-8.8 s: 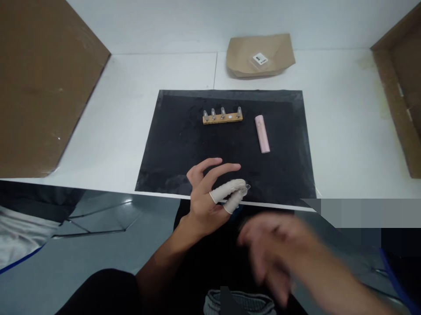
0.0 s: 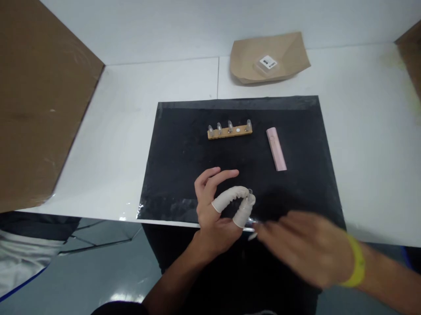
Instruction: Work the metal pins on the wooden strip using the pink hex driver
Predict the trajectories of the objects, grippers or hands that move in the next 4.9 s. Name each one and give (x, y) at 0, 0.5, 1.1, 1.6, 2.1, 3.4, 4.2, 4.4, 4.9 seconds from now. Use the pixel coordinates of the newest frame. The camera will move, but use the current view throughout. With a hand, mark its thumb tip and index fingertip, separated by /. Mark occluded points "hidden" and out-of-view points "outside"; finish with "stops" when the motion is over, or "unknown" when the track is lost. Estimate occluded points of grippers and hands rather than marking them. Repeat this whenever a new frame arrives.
clear nail tip on metal peg: (251, 192) (242, 175) (263, 211) (278, 222) (282, 223) (243, 124) stops
thin white-tipped tool: (253, 236) (243, 222) (256, 243) hidden hidden (266, 230) (248, 250) (246, 252) (244, 253)
left hand: (244, 192)/(246, 193) (238, 177)/(239, 177) (252, 210)/(258, 214) (262, 216)/(273, 220) (268, 220)/(276, 223) (238, 129)/(241, 130) (238, 127)/(240, 129) (238, 127)/(239, 129) (237, 128)/(237, 125)
right hand: (286, 237)/(261, 226) (258, 220)/(247, 215) (268, 243)/(259, 238) (271, 243)/(261, 237) (270, 244)/(262, 239) (274, 232)/(267, 228) (258, 251)/(247, 247) (256, 253)/(244, 249) (254, 254)/(244, 250)

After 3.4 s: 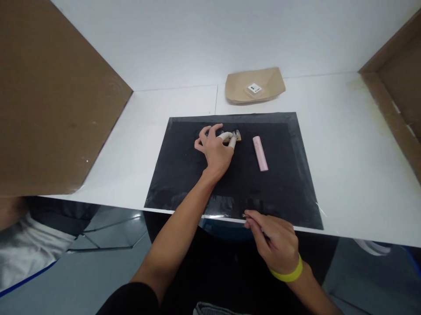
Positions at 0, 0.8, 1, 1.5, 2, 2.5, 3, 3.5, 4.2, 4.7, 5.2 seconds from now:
thin white-tipped tool: (245, 215) (229, 230) (227, 232) (225, 233) (231, 230) (225, 234) (223, 237) (223, 239) stops
left hand: (230, 138)/(232, 139) (230, 136)/(232, 138) (230, 137)/(231, 138) (228, 137)/(229, 135) (224, 145)/(230, 123) (228, 138)/(232, 133) (233, 140)/(234, 129) (239, 138)/(238, 134) stops
right hand: (252, 218)/(245, 213) (237, 232)/(228, 227) (236, 234)/(226, 229) (234, 235)/(225, 230) (240, 233)/(231, 227) (233, 237)/(225, 231) (231, 239)/(223, 234) (230, 242)/(224, 237) stops

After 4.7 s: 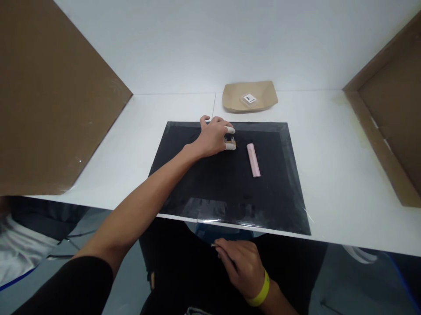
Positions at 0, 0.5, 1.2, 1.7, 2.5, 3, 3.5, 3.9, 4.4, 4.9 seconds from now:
thin white-tipped tool: (214, 246) (214, 246) (215, 247) (246, 226) (312, 144) (300, 128) (293, 130) (291, 130) stops
left hand: (232, 146)/(234, 138) (233, 145)/(233, 140) (236, 147)/(236, 135) (190, 159)/(188, 144) (184, 151)/(170, 129) (174, 157)/(156, 131) (153, 169)/(136, 155) (162, 169)/(144, 156) (155, 163)/(130, 148) (205, 154)/(200, 137)
right hand: (222, 249)/(215, 243) (222, 249)/(214, 243) (223, 250)/(216, 244) (252, 228)/(243, 223) (310, 146)/(306, 143) (299, 128)/(300, 125) (293, 132)/(294, 129) (292, 132)/(291, 130) stops

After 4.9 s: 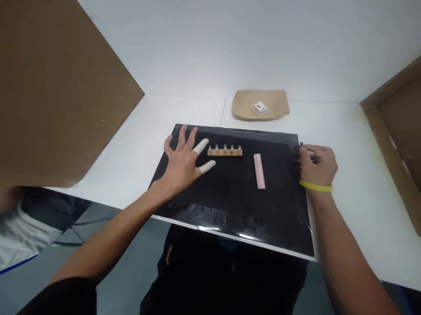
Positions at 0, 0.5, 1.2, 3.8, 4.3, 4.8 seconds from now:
clear nail tip on metal peg: (210, 149) (210, 149) (213, 150) (241, 214) (241, 213) (236, 209)
thin white-tipped tool: (302, 146) (300, 148) (300, 147) hidden (235, 286) (228, 254)
left hand: (212, 161)/(208, 143) (216, 160)/(212, 139) (211, 153)/(213, 150) (239, 209)/(241, 208) (239, 209)/(241, 209) (234, 206)/(236, 207)

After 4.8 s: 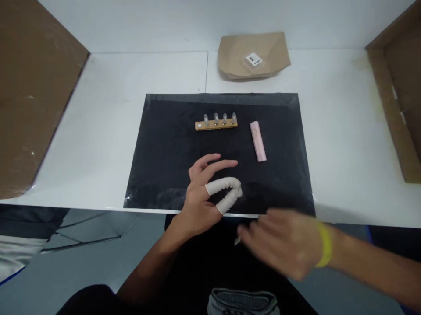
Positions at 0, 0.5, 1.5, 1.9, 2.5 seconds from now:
clear nail tip on metal peg: (239, 190) (206, 172) (201, 169) stops
thin white-tipped tool: (237, 241) (242, 149) (254, 148) (262, 143) (259, 143)
pink rectangular stick: (258, 141) (258, 138) (263, 138) (268, 135) (266, 135)
left hand: (235, 187)/(238, 187) (202, 171)/(204, 169) (198, 167)/(199, 167) stops
right hand: (262, 234)/(250, 229) (246, 147)/(247, 145) (260, 146)/(258, 147) (267, 142)/(266, 144) (265, 143)/(262, 143)

